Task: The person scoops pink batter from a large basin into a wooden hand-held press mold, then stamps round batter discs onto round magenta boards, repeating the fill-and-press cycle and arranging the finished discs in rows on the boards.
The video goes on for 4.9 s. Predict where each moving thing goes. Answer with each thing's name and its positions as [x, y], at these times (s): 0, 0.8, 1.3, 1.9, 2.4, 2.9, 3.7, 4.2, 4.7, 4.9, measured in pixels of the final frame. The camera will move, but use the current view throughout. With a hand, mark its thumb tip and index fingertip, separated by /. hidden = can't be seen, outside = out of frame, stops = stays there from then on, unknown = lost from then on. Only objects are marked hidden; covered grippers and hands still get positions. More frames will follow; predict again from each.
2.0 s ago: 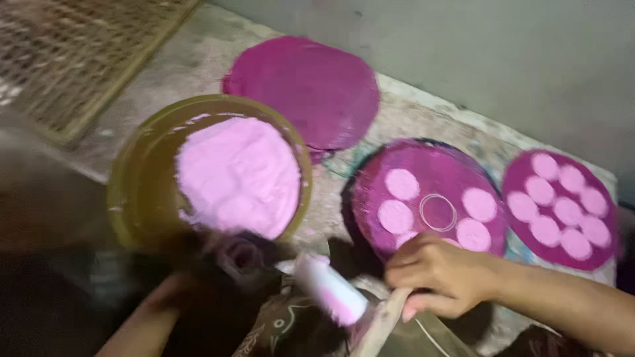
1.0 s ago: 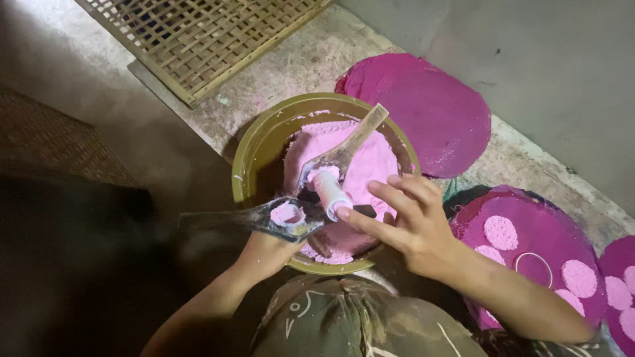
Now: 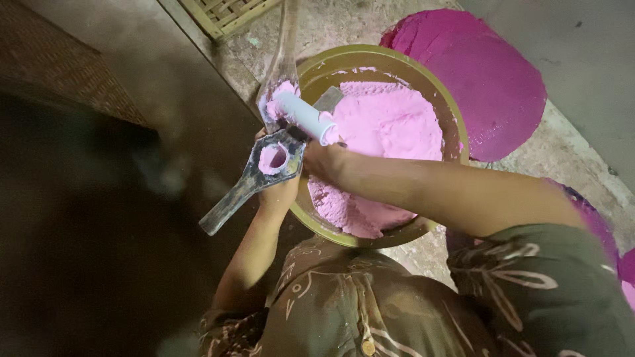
wooden hand press with brass barrel: [280, 139] [315, 154] [331, 147] [311, 112] [331, 128] [330, 148] [345, 164] [341, 152] [320, 118] [307, 101]
batter spatula knife: hidden [400, 177] [395, 176] [377, 161] [402, 169] [391, 183] hidden hidden [347, 127] [347, 185]
left hand: [298, 145]/[282, 129] [338, 175]/[326, 123] [344, 161]/[344, 152] [329, 128]/[324, 100] [336, 147]/[322, 100] [339, 166]/[342, 152] [347, 182]/[359, 145] [350, 159]/[364, 131] [335, 120]/[316, 88] [329, 106]/[321, 82]
right hand: [306, 162]/[301, 158] [439, 185]/[417, 174] [424, 203]/[416, 176] [398, 186]/[391, 160] [424, 186]/[410, 173] [443, 217]/[432, 193] [377, 197]/[374, 177] [381, 185]/[380, 167] [381, 182]/[371, 138] [387, 197]/[376, 166]

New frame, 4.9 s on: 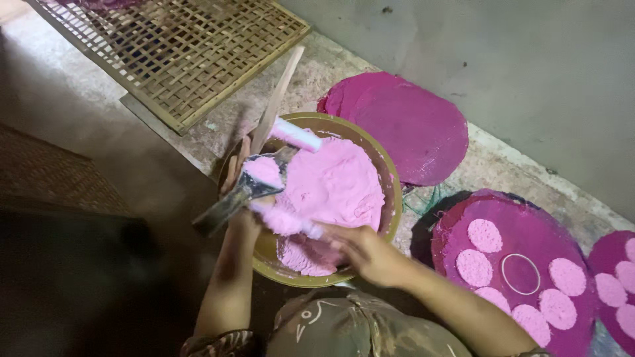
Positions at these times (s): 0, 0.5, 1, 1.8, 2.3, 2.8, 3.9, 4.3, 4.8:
wooden hand press with brass barrel: [261, 166] [252, 164] [242, 157] [515, 346] [600, 322] outside [565, 292] [558, 292] [555, 276]
batter spatula knife: [303, 226] [307, 205] [311, 239] [294, 262] stops
thin white ring mold: [521, 274] [521, 274] [521, 274] [521, 274] [518, 281] [514, 289] hidden hidden [530, 287]
left hand: [280, 165]/[268, 149] [272, 176]/[248, 146] [269, 191]/[269, 180] [487, 346]/[506, 332] [532, 294]/[557, 267] [487, 301]/[505, 297] [509, 207]/[519, 212] [506, 207]/[515, 214] [520, 192]/[524, 199]
right hand: [336, 229]/[318, 206] [330, 217]/[317, 197] [324, 220]/[317, 193] outside outside outside [604, 329]/outside [594, 322]/outside [580, 308]/[554, 314]

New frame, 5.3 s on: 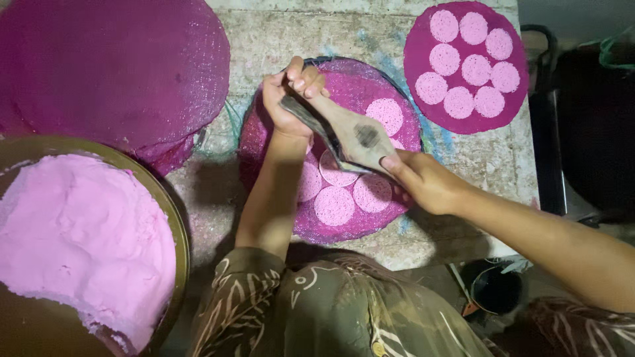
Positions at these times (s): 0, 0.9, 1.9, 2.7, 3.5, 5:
wooden hand press with brass barrel: [357, 141] [448, 163] [490, 178] [476, 172] [338, 145] [315, 113]
thin white ring mold: [339, 167] [341, 165] [293, 125] [300, 150] hidden [311, 146]
left hand: [282, 75]/[292, 81] [347, 189]/[331, 135] [263, 185]/[247, 161] [307, 176]/[275, 122] [231, 86]/[272, 84] [230, 77]/[250, 87]
right hand: [391, 157]/[392, 181] [472, 217]/[435, 188] [499, 229]/[458, 200] [483, 224]/[448, 191] [374, 150]/[373, 178] [339, 127]/[360, 134]

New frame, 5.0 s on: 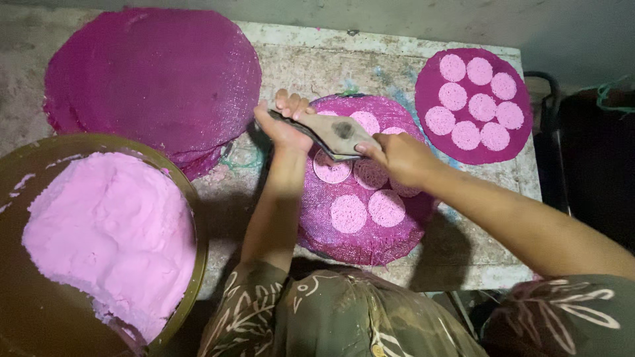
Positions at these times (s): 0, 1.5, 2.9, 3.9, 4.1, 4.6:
wooden hand press with brass barrel: [337, 135] [450, 176] [330, 313] [66, 289] outside outside
batter spatula knife: [127, 333] [127, 333] [127, 333] [127, 333] [127, 333] [112, 325]
thin white ring mold: [332, 165] [331, 165] [301, 182] stops
left hand: [265, 100]/[281, 110] [315, 183]/[328, 160] [351, 329]/[364, 271] [98, 313]/[94, 303] [8, 314]/outside [36, 297]/[26, 296]
right hand: [359, 148]/[377, 157] [470, 213]/[436, 200] [380, 333]/[379, 283] [84, 198]/[6, 200] [129, 277]/[111, 257] [124, 252]/[130, 238]

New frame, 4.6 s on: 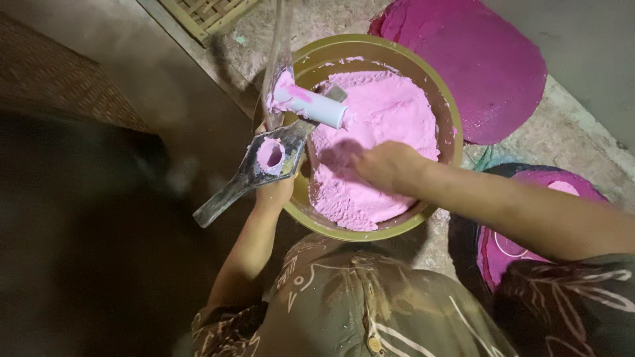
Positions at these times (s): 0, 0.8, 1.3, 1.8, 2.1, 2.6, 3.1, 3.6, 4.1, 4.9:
wooden hand press with brass barrel: [276, 137] [324, 173] [330, 159] [321, 138] [346, 155] [323, 128] [303, 113] [429, 188] [598, 346] [580, 310]
batter spatula knife: [354, 213] [416, 203] [406, 190] [411, 173] [386, 161] [348, 143] [353, 159] [343, 188] [333, 215] [333, 215]
left hand: [296, 152]/[290, 146] [348, 179]/[338, 138] [346, 173]/[348, 136] [342, 151]/[347, 135] [347, 166]/[357, 142] [336, 133]/[316, 97] [324, 128]/[290, 79] [412, 221]/[429, 201] [547, 342]/[557, 314] [547, 201]/[611, 204]
right hand: [360, 173]/[366, 166] [459, 212]/[440, 200] [464, 222]/[441, 187] [461, 210]/[445, 177] [405, 201]/[413, 177] [386, 179]/[373, 148] [382, 186]/[372, 160] [559, 204]/[507, 134] outside [613, 341]/[548, 340]

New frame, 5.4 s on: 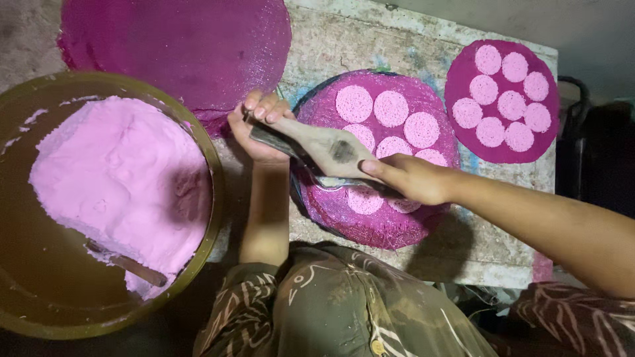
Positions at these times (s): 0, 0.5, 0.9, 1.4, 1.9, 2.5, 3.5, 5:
wooden hand press with brass barrel: [332, 157] [348, 147] [332, 154] [343, 145] [359, 161] [439, 187] [473, 180] [310, 120]
left hand: [238, 109]/[251, 113] [261, 102]/[274, 104] [248, 101]/[260, 107] [262, 92]/[274, 97] [287, 144]/[300, 139] [322, 192]/[328, 168] [336, 191]/[317, 142] [224, 222]/[189, 209]
right hand: [367, 163]/[384, 199] [376, 159]/[390, 171] [361, 165]/[368, 186] [371, 156]/[381, 174] [407, 190]/[384, 172] [479, 228]/[426, 197] [500, 229]/[433, 199] [339, 125]/[298, 203]

